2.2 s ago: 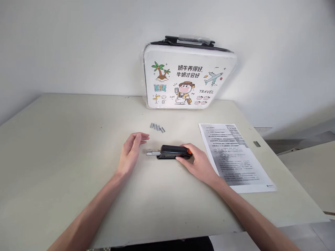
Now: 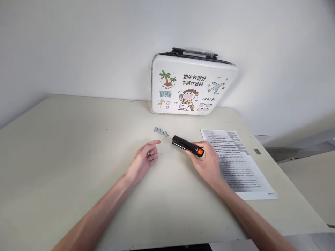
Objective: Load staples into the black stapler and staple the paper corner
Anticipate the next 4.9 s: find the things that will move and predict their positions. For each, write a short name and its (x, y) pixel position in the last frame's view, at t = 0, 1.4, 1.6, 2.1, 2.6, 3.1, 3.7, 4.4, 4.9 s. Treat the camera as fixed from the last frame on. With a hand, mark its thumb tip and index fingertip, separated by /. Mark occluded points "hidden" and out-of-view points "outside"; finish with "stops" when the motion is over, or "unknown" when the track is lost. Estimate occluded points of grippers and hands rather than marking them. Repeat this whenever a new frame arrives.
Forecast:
black stapler with orange button: (188, 146) (174, 128) stops
printed paper sheets: (234, 162) (234, 162) (234, 162) (234, 162) (233, 159) (212, 195) (192, 190) (171, 205) (164, 197)
silver staple strip: (149, 153) (247, 154) (264, 156) stops
left hand: (157, 147)/(160, 143) (164, 144)/(176, 151) (156, 140)/(168, 144) (148, 137)/(158, 138) (147, 136)/(157, 139) (156, 142)/(161, 142) (157, 144)/(157, 144) (170, 159)/(171, 156) (166, 160)/(164, 150)
right hand: (189, 151)/(192, 148) (247, 157)/(245, 151) (259, 154)/(259, 149) (264, 166)/(268, 158) (252, 182)/(248, 168) (247, 211)/(239, 195) (208, 209)/(206, 187) (189, 226)/(184, 202) (176, 137)/(181, 131)

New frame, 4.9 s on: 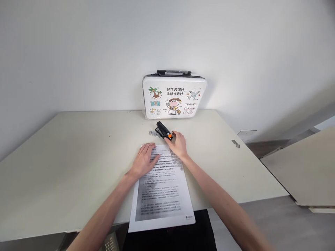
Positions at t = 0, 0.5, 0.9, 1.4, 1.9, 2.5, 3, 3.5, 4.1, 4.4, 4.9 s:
black stapler with orange button: (164, 132) (189, 147) (199, 160) stops
silver staple strip: (158, 135) (158, 135) (158, 135) (158, 135) (162, 134) (167, 132) hidden hidden (164, 159) (164, 161) (169, 162)
left hand: (159, 155)/(158, 148) (155, 153)/(155, 148) (157, 152)/(156, 146) (158, 135)/(160, 134) (161, 133)/(161, 133) (171, 130)/(169, 131) (188, 160)/(186, 155) (186, 161)/(183, 159) (163, 155)/(165, 152) (165, 158)/(167, 155) (170, 157)/(173, 155)
right hand: (167, 138)/(171, 133) (196, 151)/(196, 148) (209, 164)/(206, 157) (215, 156)/(207, 154) (214, 156)/(206, 154) (214, 155)/(206, 154) (214, 155)/(207, 154) (206, 160)/(205, 154) (206, 160)/(205, 155) (206, 161)/(204, 155) (207, 161)/(208, 152)

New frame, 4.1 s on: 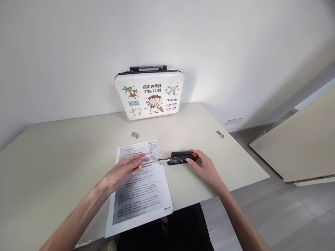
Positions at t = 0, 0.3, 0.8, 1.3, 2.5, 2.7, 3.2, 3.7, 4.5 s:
silver staple strip: (142, 164) (142, 166) (147, 167) hidden (160, 161) hidden hidden hidden hidden
left hand: (142, 160)/(147, 156) (143, 163)/(148, 159) (149, 161)/(153, 158) (165, 176)/(169, 160) (155, 168)/(158, 167) (161, 160)/(164, 160) (163, 159)/(165, 160) (163, 159)/(165, 160) (160, 163)/(161, 162)
right hand: (188, 158)/(188, 153) (188, 159)/(188, 153) (189, 159)/(190, 149) (164, 179)/(160, 177) (195, 167)/(192, 166) (195, 167)/(192, 167) (195, 168)/(191, 166) (194, 168)/(191, 167) (199, 165)/(198, 157)

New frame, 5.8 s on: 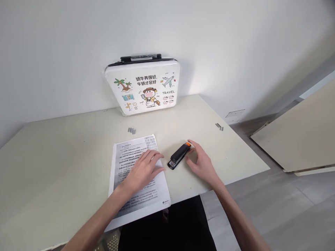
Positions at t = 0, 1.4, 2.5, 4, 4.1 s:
black stapler with orange button: (180, 155) (178, 162) (176, 163) (184, 158) (183, 158)
printed paper sheets: (137, 178) (146, 185) stops
left hand: (166, 170)/(164, 161) (167, 181)/(165, 155) (175, 174)/(171, 150) (173, 172)/(169, 150) (173, 172)/(169, 150)
right hand: (188, 157)/(188, 141) (174, 145)/(173, 143) (164, 147)/(161, 144) (165, 152)/(160, 143) (164, 151)/(160, 144)

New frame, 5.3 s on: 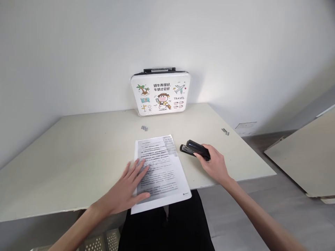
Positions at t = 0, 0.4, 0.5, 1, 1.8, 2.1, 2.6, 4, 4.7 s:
black stapler with orange button: (195, 150) (214, 160) (215, 161) (193, 152) (158, 137) (159, 137) (159, 137) (153, 140) (160, 131)
printed paper sheets: (159, 171) (195, 140) (198, 138) (202, 137) stops
left hand: (148, 194)/(151, 167) (194, 155)/(188, 139) (198, 152)/(191, 137) (168, 136)/(170, 133) (142, 132)/(144, 132) (139, 131)/(142, 132) (127, 131)/(130, 130) (138, 134)/(142, 133) (143, 136)/(142, 129)
right hand: (197, 154)/(199, 149) (216, 164)/(219, 158) (216, 165)/(219, 158) (194, 155)/(196, 149) (160, 137)/(161, 132) (169, 130)/(166, 131) (169, 131)/(166, 131) (156, 142)/(152, 147) (165, 135)/(163, 133)

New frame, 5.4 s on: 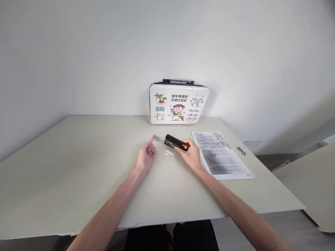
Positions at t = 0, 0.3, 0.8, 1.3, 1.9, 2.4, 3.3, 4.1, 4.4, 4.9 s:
black stapler with orange button: (177, 143) (167, 135) (163, 131) stops
silver staple strip: (150, 151) (150, 149) (158, 151) (204, 153) (249, 154) stops
left hand: (153, 142)/(153, 139) (149, 141)/(152, 140) (155, 140)/(163, 140) (162, 139)/(165, 141) (168, 141)/(166, 143) (170, 143)/(168, 145) (172, 146)/(169, 147) (172, 145)/(169, 148) (167, 142)/(165, 145) (162, 141)/(160, 144)
right hand: (176, 146)/(181, 145) (166, 137)/(172, 137) (161, 153)/(162, 148) (218, 153)/(215, 152) (248, 155)/(248, 153) (246, 167)/(248, 161) (244, 168)/(244, 164) (246, 169)/(245, 163) (246, 170)/(246, 165) (241, 171)/(241, 161)

